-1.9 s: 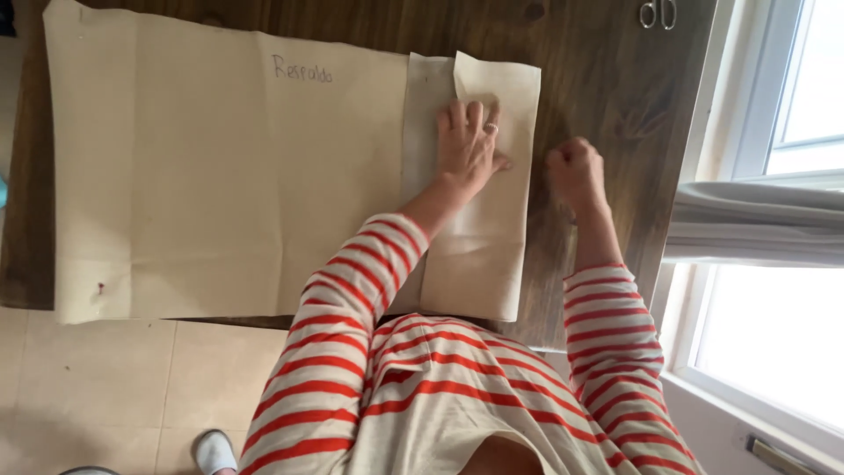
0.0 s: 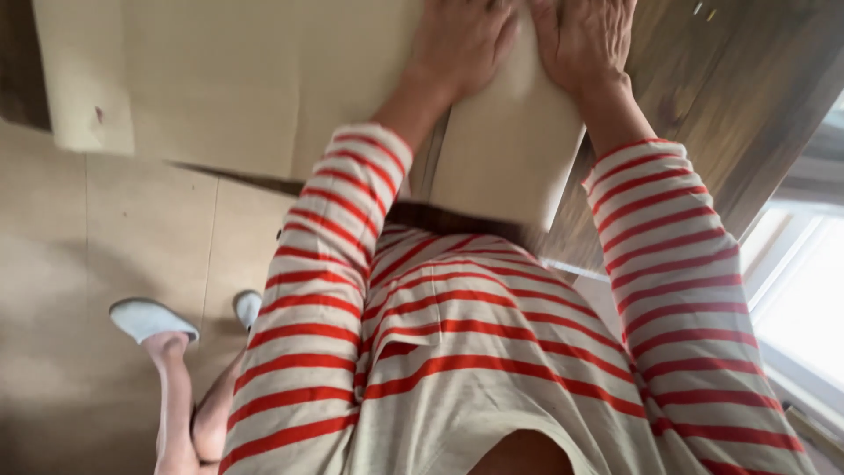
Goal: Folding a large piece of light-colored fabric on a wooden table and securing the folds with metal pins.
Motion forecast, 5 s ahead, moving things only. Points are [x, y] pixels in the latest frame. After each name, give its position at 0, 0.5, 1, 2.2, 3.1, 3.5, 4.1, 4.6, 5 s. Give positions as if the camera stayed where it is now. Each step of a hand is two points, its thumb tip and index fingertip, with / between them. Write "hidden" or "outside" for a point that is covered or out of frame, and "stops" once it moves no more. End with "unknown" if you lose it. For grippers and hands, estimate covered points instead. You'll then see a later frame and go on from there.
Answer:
large cream fabric piece: [297, 86] [294, 99] outside outside outside outside outside outside outside
metal sewing pin: [698, 8] [698, 8] [698, 8] [698, 8] outside outside outside outside outside

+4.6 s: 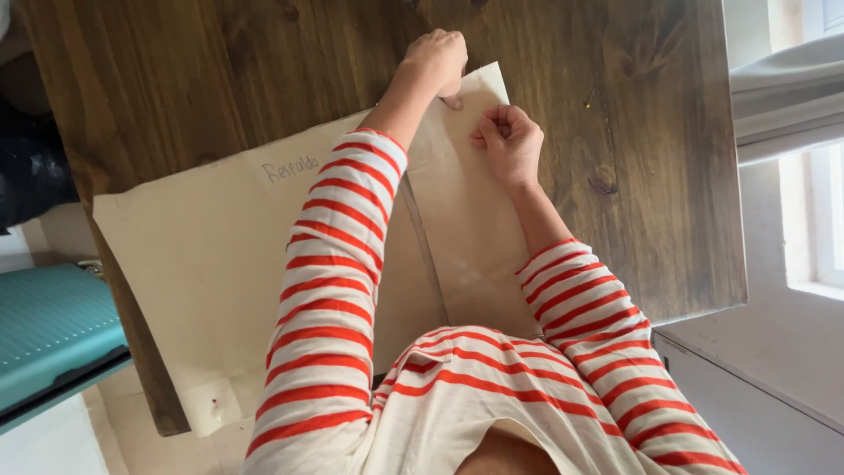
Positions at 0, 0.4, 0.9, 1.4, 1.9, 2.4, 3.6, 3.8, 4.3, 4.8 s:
large cream fabric piece: [323, 257] [364, 244] [366, 250] [367, 249] [367, 255] [335, 241] [476, 255] [491, 265] [503, 262] [490, 251]
metal sewing pin: [473, 135] [478, 114] [469, 117] [465, 116] [482, 103] [497, 91] stops
metal sewing pin: [587, 103] [587, 103] [587, 103] [587, 103] [587, 103] hidden hidden hidden hidden [554, 328]
left hand: [460, 112]/[455, 57] [460, 105]/[438, 77] [469, 91]/[456, 93] [475, 92]/[473, 85] [449, 79]/[458, 52] [494, 187]/[481, 122] [594, 255]/[570, 235] [580, 276]/[562, 263] [544, 333]/[540, 326] [543, 330]/[530, 323]
right hand: [484, 121]/[483, 121] [488, 123]/[491, 124] [478, 126]/[482, 129] [473, 121]/[482, 126] [468, 124]/[494, 122] [576, 79]/[587, 86] [552, 208]/[559, 209] [560, 246]/[567, 244] [551, 327]/[556, 324] [544, 323]/[542, 318]

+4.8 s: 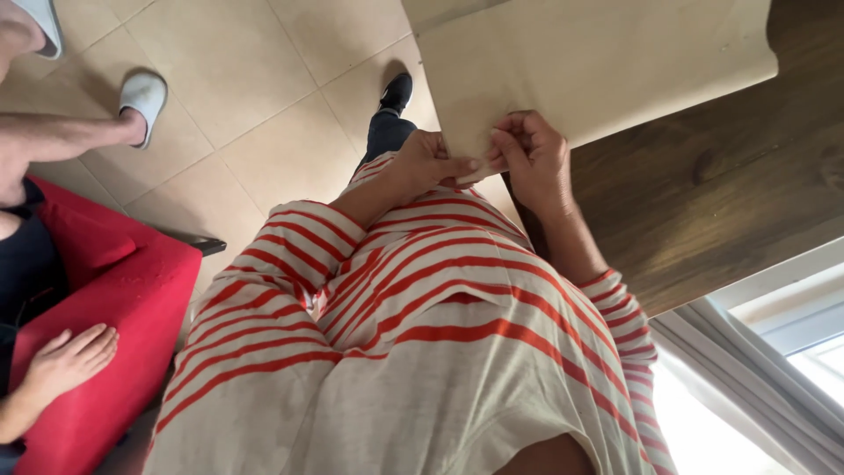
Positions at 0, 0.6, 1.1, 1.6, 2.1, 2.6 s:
large cream fabric piece: [554, 40] [537, 19] [555, 22] [560, 24] [552, 27] [551, 25]
metal sewing pin: [489, 161] [478, 140] [478, 138] [461, 146] [470, 148] [468, 145]
left hand: [472, 165]/[470, 153] [456, 152]/[449, 155] [468, 148]/[468, 145] [463, 152]/[463, 143] [456, 150]/[468, 143] [464, 149]/[476, 138]
right hand: [497, 133]/[500, 131] [474, 139]/[487, 134] [490, 133]/[502, 138] [466, 139]/[482, 141] [481, 138]/[489, 142] [480, 136]/[491, 141]

